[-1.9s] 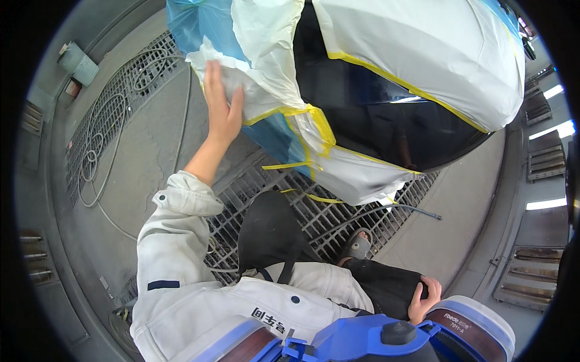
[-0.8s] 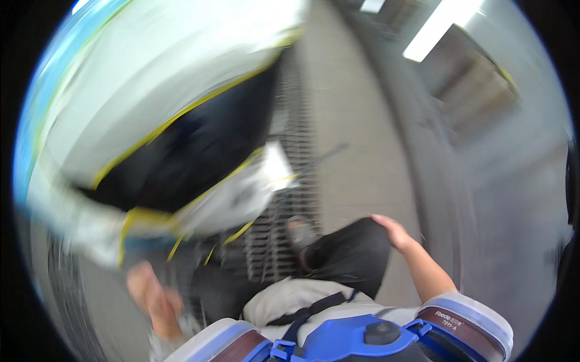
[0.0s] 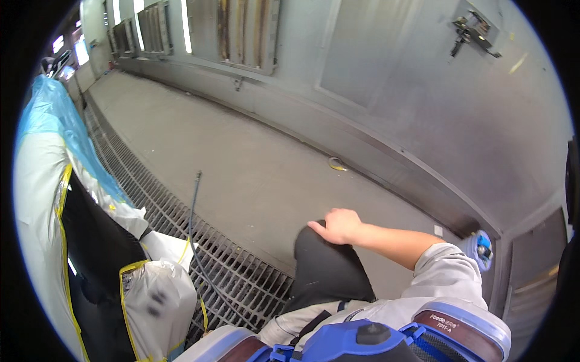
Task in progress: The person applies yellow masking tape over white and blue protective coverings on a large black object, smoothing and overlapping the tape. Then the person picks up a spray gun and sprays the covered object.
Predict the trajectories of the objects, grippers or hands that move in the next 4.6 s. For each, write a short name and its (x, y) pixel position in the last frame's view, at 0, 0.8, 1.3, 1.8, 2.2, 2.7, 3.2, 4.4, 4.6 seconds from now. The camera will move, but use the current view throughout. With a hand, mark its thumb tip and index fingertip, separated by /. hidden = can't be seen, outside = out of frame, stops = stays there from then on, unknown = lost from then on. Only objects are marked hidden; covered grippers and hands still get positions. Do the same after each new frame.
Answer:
roll of yellow masking tape: outside outside outside outside outside outside (370, 39) hidden hidden
left hand: (225, 326)/(218, 318) (317, 347)/(311, 345) (293, 347)/(287, 344) (331, 347)/(325, 351) (374, 319)/(369, 328) (385, 274)/(384, 291) (381, 60)/(365, 58) outside outside
right hand: (308, 231)/(328, 230) (340, 231)/(331, 229) (299, 225)/(289, 223) (297, 115)/(287, 116) outside outside (378, 58)/(375, 63) (511, 315)/(500, 315) (504, 342)/(496, 337)

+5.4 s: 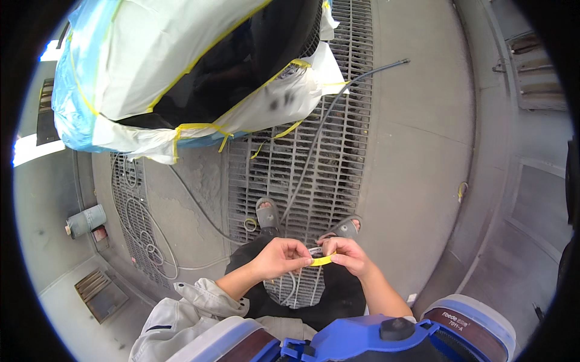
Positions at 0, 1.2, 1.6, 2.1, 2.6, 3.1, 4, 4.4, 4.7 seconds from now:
roll of yellow masking tape: (320, 257) (258, 186) (272, 170) (276, 172) (270, 174) (272, 175) (268, 166) stops
long strip of yellow tape: hidden hidden hidden hidden hidden hidden hidden (254, 168) (244, 179)
left hand: (309, 261)/(308, 260) (251, 192)/(250, 190) (262, 174)/(262, 172) (268, 177)/(269, 172) (262, 180)/(259, 181) (266, 182)/(255, 185) (256, 171)/(252, 171) (241, 172)/(237, 174) (227, 188)/(223, 190)
right hand: (331, 258)/(333, 259) (265, 185)/(266, 181) (280, 166)/(277, 164) (286, 172)/(283, 169) (275, 177)/(276, 173) (274, 181)/(275, 178) (274, 177)/(267, 175) (269, 166)/(265, 158) (264, 166)/(264, 163)

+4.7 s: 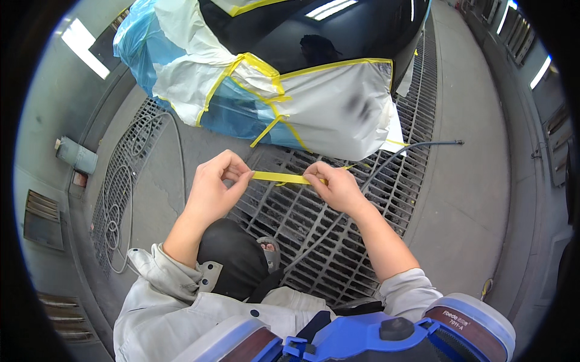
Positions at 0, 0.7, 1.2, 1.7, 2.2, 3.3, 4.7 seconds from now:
roll of yellow masking tape: (316, 180) (253, 174) (205, 107) (210, 101) (208, 111) (293, 220) (245, 181)
long strip of yellow tape: (276, 177) (187, 111) (216, 56) (224, 52) (228, 56) hidden (227, 51)
left hand: (250, 172)/(244, 170) (187, 94)/(192, 83) (232, 33)/(232, 29) (229, 37)/(229, 31) (219, 70)/(234, 43) (243, 66)/(241, 31) (217, 178)/(215, 177)
right hand: (308, 178)/(308, 176) (246, 134)/(245, 122) (227, 68)/(214, 77) (235, 61)/(218, 76) (235, 66)/(220, 84) (299, 204)/(287, 211) (239, 183)/(231, 166)

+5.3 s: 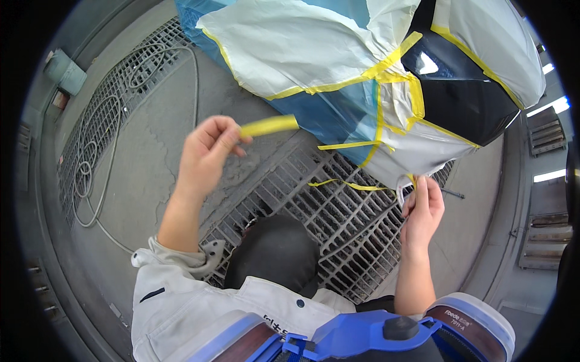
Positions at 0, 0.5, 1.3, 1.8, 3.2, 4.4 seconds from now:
roll of yellow masking tape: (407, 190) (397, 233) (413, 270) (414, 276) (423, 262) (432, 314)
short strip of yellow tape: (269, 126) (235, 56) (244, 47) (248, 51) (248, 51) hidden
short strip of yellow tape: hidden hidden hidden hidden (258, 73) outside
left hand: (235, 127)/(240, 129) (221, 58)/(217, 61) (234, 48)/(221, 63) (228, 72)/(225, 79) (248, 72)/(245, 68) outside
right hand: (419, 178)/(411, 179) (396, 235)/(394, 237) (401, 266)/(402, 265) (399, 272)/(397, 268) (434, 248)/(428, 249) (421, 312)/(426, 306)

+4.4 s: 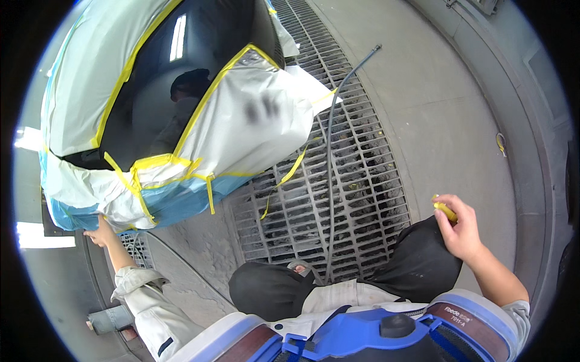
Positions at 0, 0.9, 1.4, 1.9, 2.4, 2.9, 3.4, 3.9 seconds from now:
roll of yellow masking tape: (445, 212) (466, 209) (469, 253) (447, 327) (499, 325) hidden hidden hidden
left hand: (98, 215)/(86, 234) (296, 262)/(306, 254) (278, 295)/(285, 282) outside/(283, 344) outside (337, 295)/(318, 282) (368, 248)/(344, 245) (365, 202)/(349, 214)
right hand: (440, 211)/(438, 200) (464, 254)/(465, 245) (474, 279)/(471, 273) (423, 344)/(424, 337) (485, 333)/(485, 318) unknown

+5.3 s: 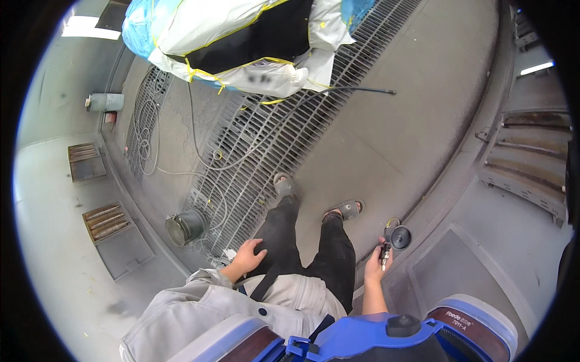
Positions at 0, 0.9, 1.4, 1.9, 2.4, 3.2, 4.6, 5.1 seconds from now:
spray gun with black-lidded cup: (393, 242) (366, 198) (354, 178) (356, 164) (373, 160) (348, 161) (354, 168) (336, 210)
left hand: (265, 253)/(260, 241) (229, 226)/(241, 218) (237, 199)/(247, 193) (246, 188)/(253, 183) (248, 182)/(252, 180) (244, 179)/(251, 175) (237, 184)/(250, 181) (241, 221)/(234, 214)
right hand: (378, 248)/(380, 240) (337, 215)/(336, 205) (349, 180)/(350, 169) (354, 175)/(357, 166) (368, 177)/(372, 169) (351, 176)/(352, 170) (357, 186)/(362, 180) (334, 224)/(339, 222)

